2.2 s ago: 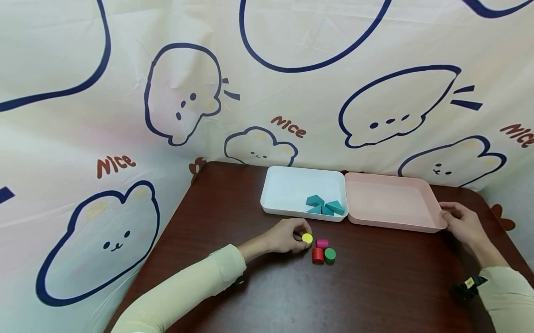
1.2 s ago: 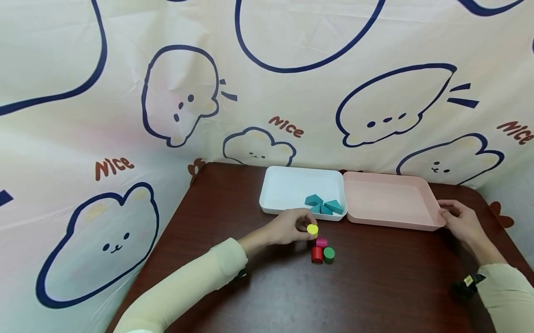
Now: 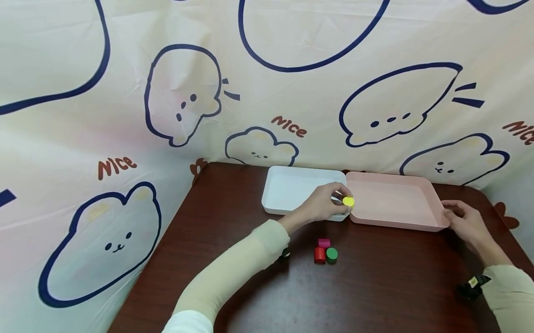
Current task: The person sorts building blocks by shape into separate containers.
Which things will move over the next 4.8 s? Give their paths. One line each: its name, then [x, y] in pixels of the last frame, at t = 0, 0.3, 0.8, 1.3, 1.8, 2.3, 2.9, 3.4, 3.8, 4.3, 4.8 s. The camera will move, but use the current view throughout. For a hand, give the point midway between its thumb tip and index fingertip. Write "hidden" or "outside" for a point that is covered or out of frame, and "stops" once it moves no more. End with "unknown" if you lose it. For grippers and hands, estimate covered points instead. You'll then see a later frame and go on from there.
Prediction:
yellow cylinder block: [348, 203] [351, 200] [359, 203] [361, 208] [359, 211] [359, 213] [359, 210] stops
left hand: [345, 204] [350, 202] [356, 204] [358, 210] [356, 211] [355, 212] [355, 212] [357, 214] [353, 222] [346, 233] [335, 238]

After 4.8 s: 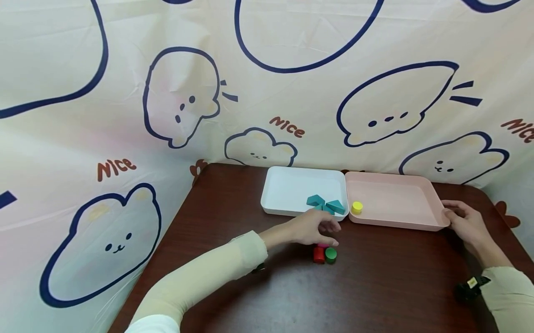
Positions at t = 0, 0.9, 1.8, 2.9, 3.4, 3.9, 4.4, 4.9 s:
green cylinder block: [330, 255] [330, 255] [331, 254] [334, 252] [340, 247] [344, 243] [346, 235] [352, 222]
left hand: [333, 237] [327, 250] [327, 253] [331, 252] [336, 248] [341, 243] [342, 235] [348, 223]

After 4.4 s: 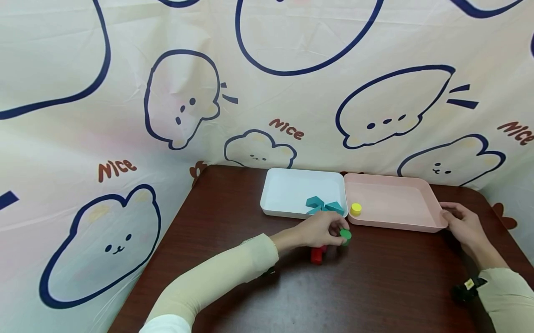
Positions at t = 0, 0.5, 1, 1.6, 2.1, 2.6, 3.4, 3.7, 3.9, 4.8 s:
green cylinder block: [345, 236] [351, 223] [356, 213] [358, 207] [359, 209] [358, 211] stops
left hand: [341, 236] [347, 224] [351, 212] [354, 208] [356, 210] [354, 211] [353, 211] [353, 211] [354, 212] [347, 215]

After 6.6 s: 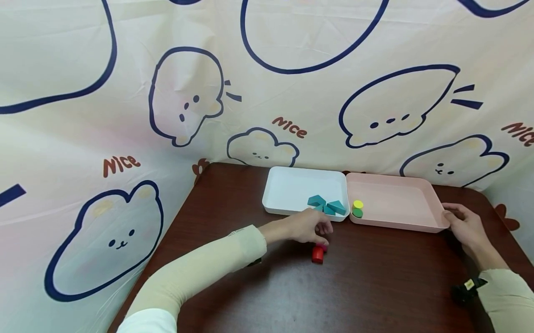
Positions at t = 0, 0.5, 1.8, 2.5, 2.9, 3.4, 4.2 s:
magenta cylinder block: [324, 246] [325, 245] [323, 242] [324, 240] [327, 238] [334, 235] [334, 223]
left hand: [324, 239] [323, 241] [321, 243] [323, 243] [327, 241] [332, 236] [334, 225]

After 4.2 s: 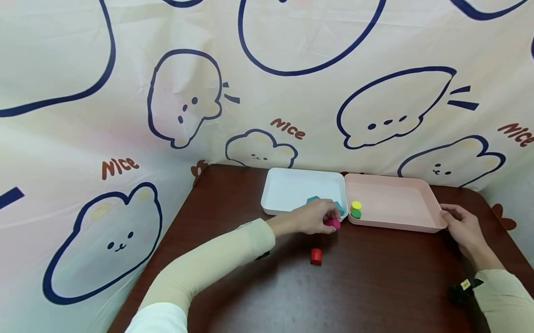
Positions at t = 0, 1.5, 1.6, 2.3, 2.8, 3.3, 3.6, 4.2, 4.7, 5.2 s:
magenta cylinder block: [333, 224] [349, 192] [349, 192] [354, 191] [352, 191] [353, 191] [352, 193] [353, 193] [353, 193] [367, 199]
left hand: [332, 225] [347, 196] stops

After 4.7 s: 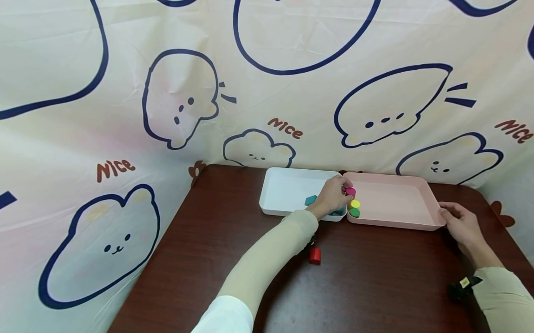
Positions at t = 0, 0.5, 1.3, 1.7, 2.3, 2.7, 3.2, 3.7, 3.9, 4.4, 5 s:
magenta cylinder block: [350, 192] [364, 198] stops
left hand: [347, 192] [347, 193] [344, 195] [341, 204] [329, 225] [324, 236] [318, 241] [313, 250] [313, 252] [312, 255] [310, 257]

